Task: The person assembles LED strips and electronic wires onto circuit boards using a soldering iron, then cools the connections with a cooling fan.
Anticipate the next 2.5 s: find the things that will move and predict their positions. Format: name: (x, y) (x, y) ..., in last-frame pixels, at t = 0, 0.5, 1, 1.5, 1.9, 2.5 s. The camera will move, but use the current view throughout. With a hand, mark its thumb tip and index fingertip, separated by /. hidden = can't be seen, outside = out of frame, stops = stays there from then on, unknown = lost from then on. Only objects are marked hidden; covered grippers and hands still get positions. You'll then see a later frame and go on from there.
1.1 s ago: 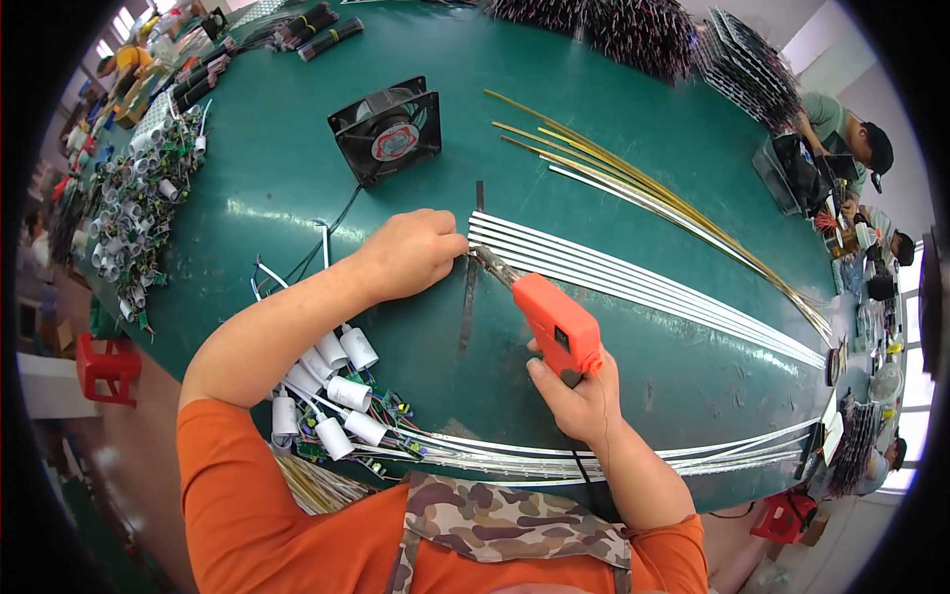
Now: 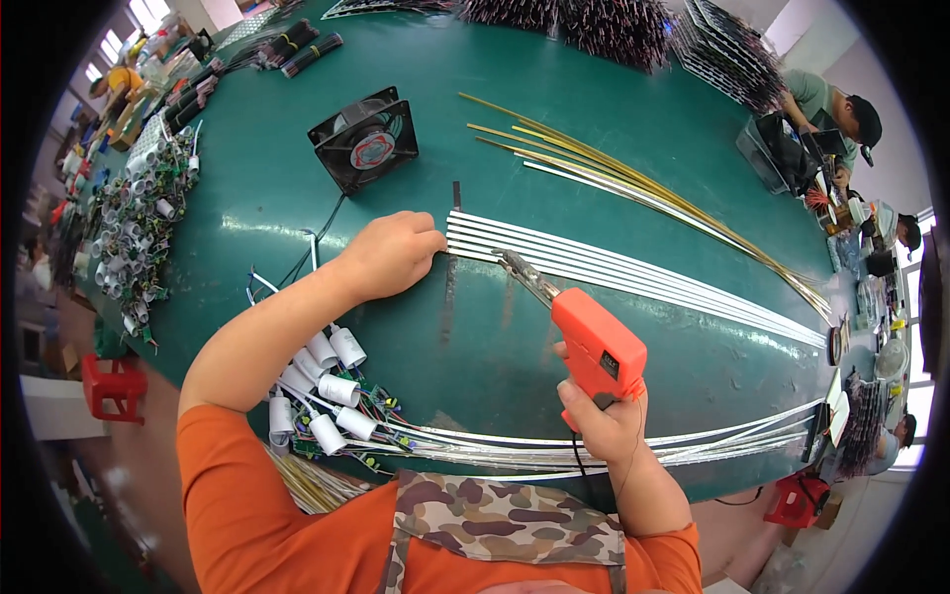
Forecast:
orange soldering gun: (591, 337) (577, 332) (539, 310) (532, 310) (531, 310) (572, 309)
right hand: (565, 389)/(572, 341) (554, 381)/(562, 336) (527, 357)/(530, 320) (521, 357)/(527, 317) (521, 357)/(528, 316) (548, 364)/(555, 321)

